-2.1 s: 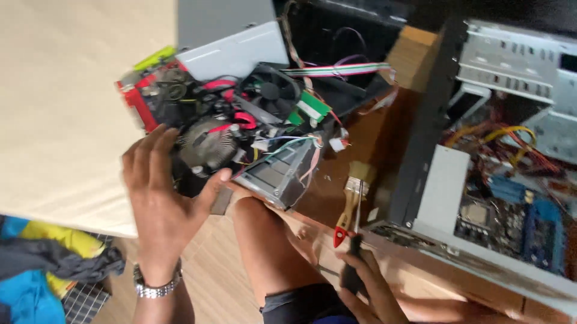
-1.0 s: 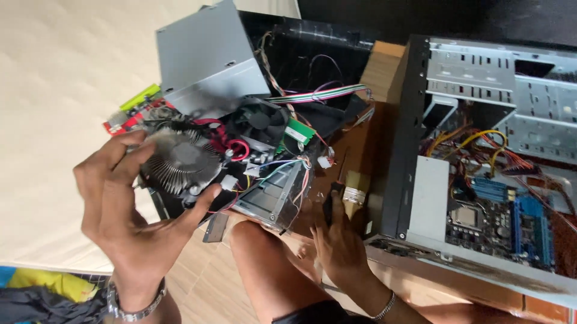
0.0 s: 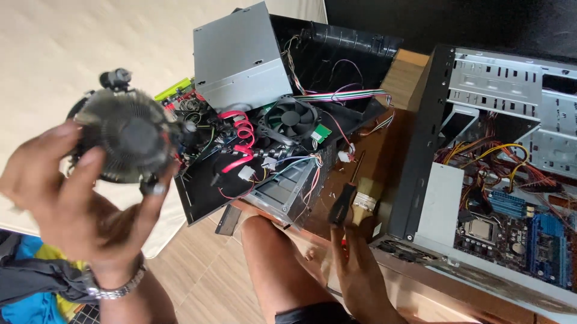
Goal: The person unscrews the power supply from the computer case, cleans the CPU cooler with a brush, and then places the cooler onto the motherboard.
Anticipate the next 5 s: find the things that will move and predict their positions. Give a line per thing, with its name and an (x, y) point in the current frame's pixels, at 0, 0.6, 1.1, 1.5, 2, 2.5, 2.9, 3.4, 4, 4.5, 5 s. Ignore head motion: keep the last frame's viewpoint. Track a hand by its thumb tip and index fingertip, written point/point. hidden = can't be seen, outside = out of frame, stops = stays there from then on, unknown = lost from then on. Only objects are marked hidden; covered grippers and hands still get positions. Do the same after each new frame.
round CPU cooler with black fan: (124, 137) (360, 203) (572, 251) outside outside (513, 218) (498, 210) (498, 203) (501, 208) (497, 203) (490, 184)
wooden paintbrush with red tip: (361, 212) (396, 292) outside outside outside outside outside outside outside outside outside
left hand: (170, 173)/(98, 150) (379, 248)/(320, 197) (550, 291)/outside outside outside (522, 271)/(541, 187) (498, 254)/(535, 180) (488, 229)/(547, 178) (479, 232)/(547, 175) (496, 240)/(541, 176) (491, 240)/(508, 153)
right hand: (348, 258)/(334, 228) outside/(421, 298) outside outside outside outside (565, 260)/(561, 259) (540, 278)/(559, 255) outside (551, 273)/(569, 256) (557, 274)/(576, 249)

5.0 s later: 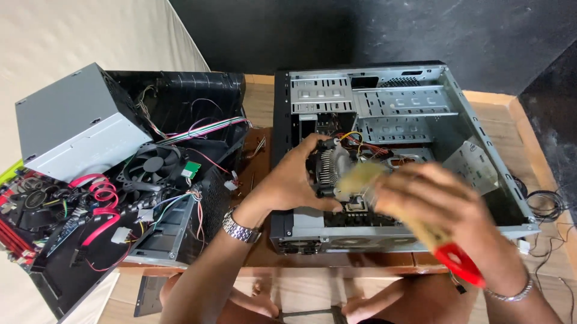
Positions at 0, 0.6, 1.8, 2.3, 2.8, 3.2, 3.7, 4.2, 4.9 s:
round CPU cooler with black fan: (328, 168) (326, 165) (332, 185) (333, 181) (351, 169) (336, 193) (331, 190) (329, 180) (323, 182)
wooden paintbrush with red tip: (410, 221) (418, 218) (393, 247) (447, 188) (428, 186) (454, 215) (417, 227) (425, 237) (417, 220)
left hand: (340, 210)/(333, 142) (333, 199)/(336, 148) (336, 213)/(349, 150) (347, 214)/(346, 143) (346, 206)/(335, 125) (346, 228)/(350, 152) (319, 198)/(347, 159) (310, 205)/(335, 141) (329, 204)/(328, 142)
right hand: (384, 217)/(382, 195) (388, 220)/(380, 196) (383, 248)/(376, 226) (409, 186)/(410, 169) (404, 191)/(388, 180) (402, 216)/(402, 197) (373, 211)/(372, 210) (381, 212)/(382, 203) (376, 210)/(374, 213)

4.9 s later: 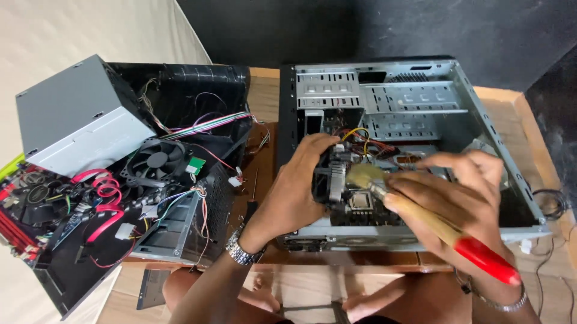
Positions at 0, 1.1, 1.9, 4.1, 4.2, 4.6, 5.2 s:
round CPU cooler with black fan: (331, 180) (334, 191) (338, 192) (328, 186) (330, 190) (329, 193) (322, 186)
wooden paintbrush with red tip: (430, 221) (428, 224) (441, 226) (416, 249) (442, 204) (426, 234) (442, 229)
left hand: (336, 202)/(337, 139) (345, 226)/(352, 144) (339, 215)/(353, 158) (345, 230)/(325, 155) (344, 229)/(329, 156) (341, 233)/(328, 156) (332, 229)/(315, 142)
right hand: (386, 210)/(384, 213) (381, 208)/(383, 198) (394, 216)/(394, 208) (397, 227)/(387, 212) (407, 198)/(415, 190) (387, 217)/(383, 212) (396, 218)/(401, 213)

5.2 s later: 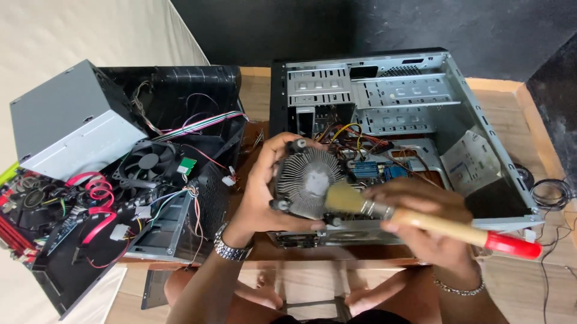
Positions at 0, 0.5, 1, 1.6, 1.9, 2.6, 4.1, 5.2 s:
round CPU cooler with black fan: (308, 183) (305, 197) (312, 198) (329, 199) (329, 194) (335, 198) (330, 190) (337, 216)
wooden paintbrush with red tip: (430, 222) (439, 269) (482, 248) (493, 254) (485, 258) (479, 204) (450, 241) (485, 177)
left hand: (319, 225)/(301, 139) (302, 211)/(302, 161) (323, 226)/(305, 169) (358, 236)/(312, 169) (357, 229)/(305, 156) (353, 213)/(332, 176) (357, 230)/(310, 148) (345, 230)/(357, 247)
right hand: (385, 212)/(389, 208) (415, 268)/(394, 234) (421, 220)/(421, 216) (417, 222)/(421, 217) (424, 228)/(426, 225) (423, 200)/(427, 198) (413, 228)/(404, 230) (418, 192)/(419, 173)

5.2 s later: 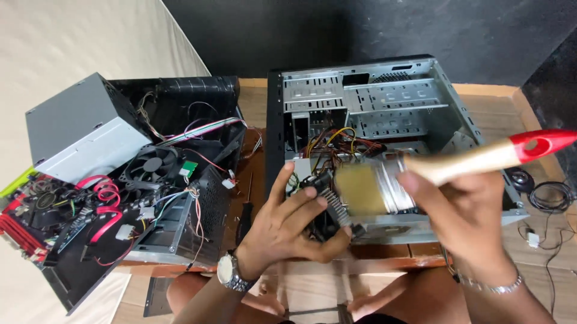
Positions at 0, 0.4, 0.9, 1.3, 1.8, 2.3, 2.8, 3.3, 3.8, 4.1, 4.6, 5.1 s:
round CPU cooler with black fan: (325, 209) (315, 222) (304, 177) (321, 158) (305, 137) (310, 148) (312, 148) (340, 157) (327, 178) (295, 181) (276, 170) (281, 169)
wooden paintbrush with red tip: (455, 166) (424, 166) (383, 85) (376, 95) (385, 90) stops
left hand: (333, 223)/(343, 236) (330, 242)/(334, 256) (325, 215)/(292, 143) (333, 194)/(306, 117) (286, 144)/(299, 126) (319, 179)/(297, 133) (324, 186)/(310, 124) (351, 195)/(288, 114) (335, 195)/(312, 144) (311, 198)/(272, 152) (289, 187)/(249, 144) (293, 182)/(255, 143)
right hand: (396, 182)/(396, 165) (379, 181)/(376, 165) (396, 92)/(401, 96) (366, 110)/(370, 98) (355, 142)/(328, 108) (341, 129)/(328, 117) (338, 191)/(323, 116) (356, 180)/(344, 120) (354, 188)/(333, 142) (339, 197)/(320, 154) (325, 177)/(306, 156) (337, 162)/(327, 164)

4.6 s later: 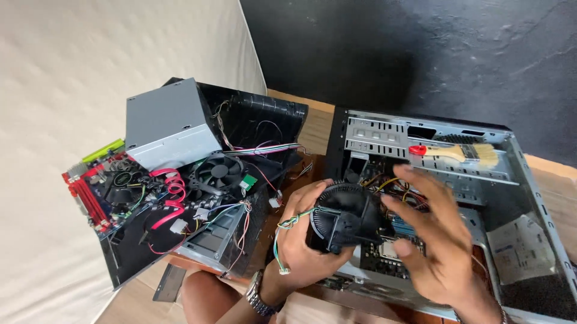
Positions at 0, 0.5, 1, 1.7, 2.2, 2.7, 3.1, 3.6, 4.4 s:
round CPU cooler with black fan: (344, 216) (352, 218) (332, 221) (310, 227) (332, 239) (332, 230) (360, 226) (414, 246) (435, 236)
left hand: (352, 236)/(326, 185) (359, 232)/(335, 188) (344, 233)/(307, 194) (320, 238)/(281, 203) (338, 252)/(305, 217) (337, 242)/(306, 207) (357, 245)/(339, 192) (408, 269)/(398, 189) (390, 272)/(379, 276)
right hand: (404, 244)/(382, 214) (417, 231)/(398, 224) (387, 251)/(374, 215) (380, 259)/(352, 231) (381, 256)/(359, 235) (401, 250)/(386, 242) (378, 273)/(396, 199) (404, 282)/(403, 209) (437, 267)/(428, 203)

